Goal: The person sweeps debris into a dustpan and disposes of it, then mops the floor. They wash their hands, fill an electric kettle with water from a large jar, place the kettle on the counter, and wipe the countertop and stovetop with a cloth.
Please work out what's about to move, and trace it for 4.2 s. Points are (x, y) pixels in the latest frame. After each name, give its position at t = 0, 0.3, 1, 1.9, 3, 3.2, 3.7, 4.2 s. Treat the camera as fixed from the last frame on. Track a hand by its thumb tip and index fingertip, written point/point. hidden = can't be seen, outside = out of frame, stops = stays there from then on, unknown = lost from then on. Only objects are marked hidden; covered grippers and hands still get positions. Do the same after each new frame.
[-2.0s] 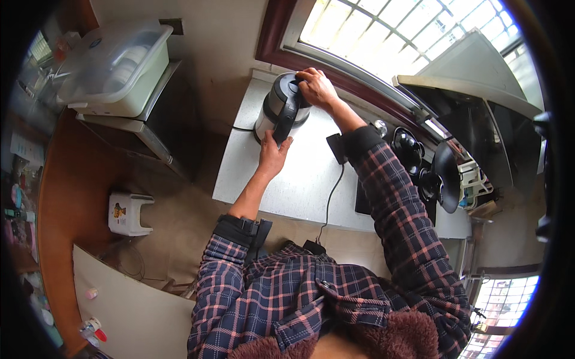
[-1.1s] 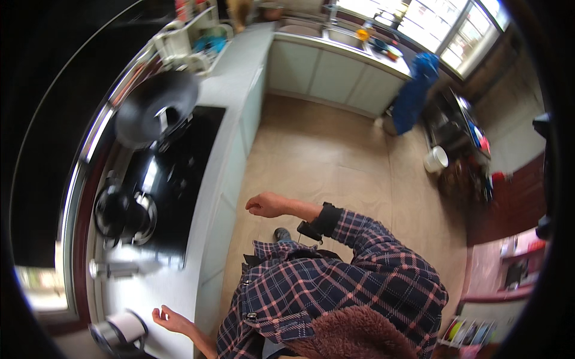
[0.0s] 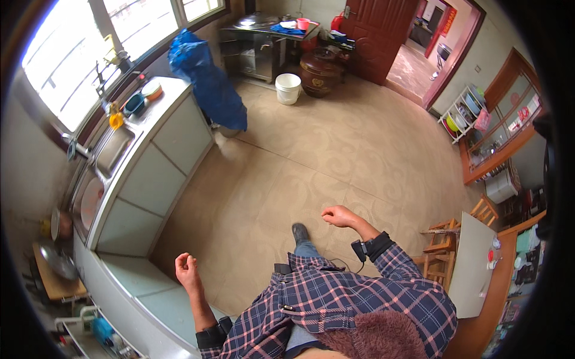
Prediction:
blue cloth: (287, 30) (287, 30) (287, 30) outside (306, 47) (323, 73) (391, 202) (407, 198)
left hand: (189, 256)/(187, 255) (192, 143)/(191, 143) (155, 79)/(154, 81) (231, 44)/(228, 44) (282, 81)/(270, 103) (304, 107)/(288, 129) (399, 214)/(393, 219) (449, 177)/(427, 205)
right hand: (324, 217)/(322, 216) (321, 129)/(321, 130) (266, 56)/(265, 59) (285, 22)/(286, 18) (279, 76)/(279, 84) (300, 100)/(300, 110) (375, 187)/(374, 221) (425, 203)/(420, 213)

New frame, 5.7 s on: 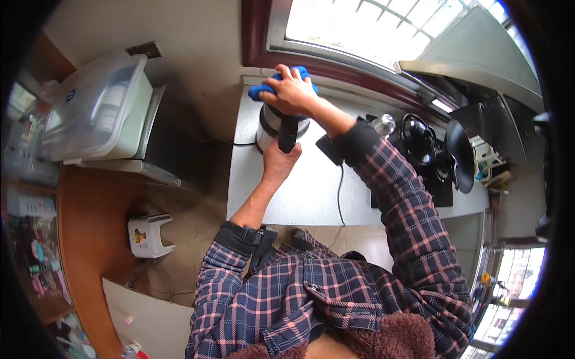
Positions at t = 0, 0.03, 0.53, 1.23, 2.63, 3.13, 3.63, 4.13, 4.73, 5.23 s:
electric kettle: (282, 123) (283, 126) (282, 119) (294, 115) (291, 115) (304, 116) (286, 117) (242, 108) stops
blue cloth: (274, 87) (275, 88) (298, 99) (335, 119) (340, 182) (342, 108) (359, 192) (379, 186) (402, 143) (405, 147)
left hand: (299, 147)/(288, 144) (301, 148)/(290, 146) (307, 147)/(295, 143) (311, 144)/(302, 143) (307, 140)/(304, 142) (329, 143)/(327, 144) (309, 136)/(308, 140) (269, 200)/(267, 201) (292, 225)/(288, 226) (280, 229)/(277, 230)
right hand: (265, 97)/(265, 83) (266, 94)/(267, 81) (300, 114)/(298, 96) (329, 111)/(333, 102) (331, 197)/(328, 183) (325, 112)/(329, 102) (356, 203)/(350, 195) (381, 202)/(377, 193) (398, 146)/(401, 137) (402, 146)/(407, 139)

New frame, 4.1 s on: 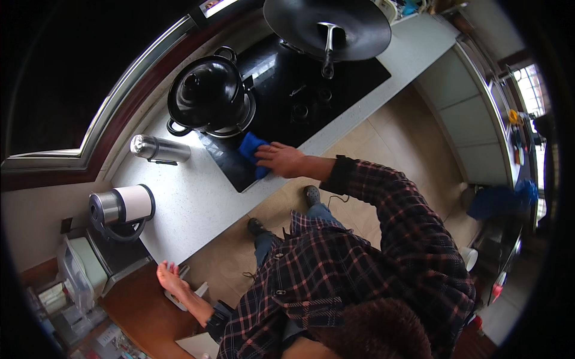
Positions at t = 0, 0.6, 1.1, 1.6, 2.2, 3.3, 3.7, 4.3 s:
blue cloth: (255, 153) (262, 57) (265, 56) (271, 62) (295, 79) (355, 101) (219, 154) (161, 174)
left hand: (159, 265)/(162, 263) (206, 253)/(207, 253) (206, 257)/(208, 257) (203, 255)/(204, 255) (202, 242)/(203, 241) (204, 241)/(206, 242) (202, 237)/(204, 237) (162, 165)/(132, 174)
right hand: (274, 166)/(259, 161) (264, 68)/(262, 54) (271, 62)/(271, 48) (282, 72)/(272, 59) (305, 89)/(300, 77) (349, 118)/(353, 102) (255, 158)/(247, 147) (194, 185)/(182, 173)

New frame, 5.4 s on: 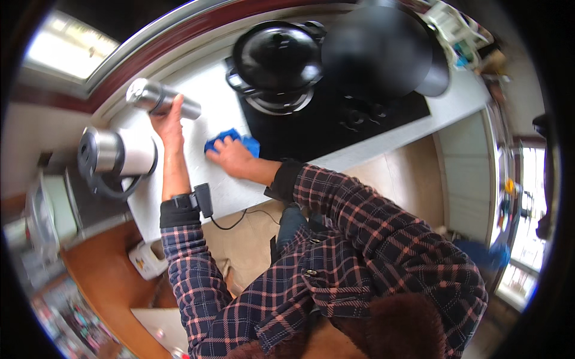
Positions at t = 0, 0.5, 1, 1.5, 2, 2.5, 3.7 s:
blue cloth: (234, 145) (369, 146) (401, 134) (423, 134) (423, 134) hidden hidden
steel thermos flask: (164, 100) (169, 104) (137, 147) (137, 147) (137, 147) hidden hidden
black wok with metal spatula: (409, 54) (409, 54) (409, 54) (409, 54) (365, 54) (424, 80) (466, 104)
left hand: (181, 98)/(168, 96) (167, 101)/(148, 102) (126, 172)/(114, 175) (249, 117)/(246, 115) (242, 75)/(245, 89) (263, 14)/(259, 27) (417, 40)/(410, 44)
right hand: (222, 161)/(214, 156) (346, 160)/(330, 149) (381, 143)/(362, 133) (418, 59)/(414, 63) (375, 29)/(376, 31) (432, 77)/(424, 81) (468, 120)/(463, 122)

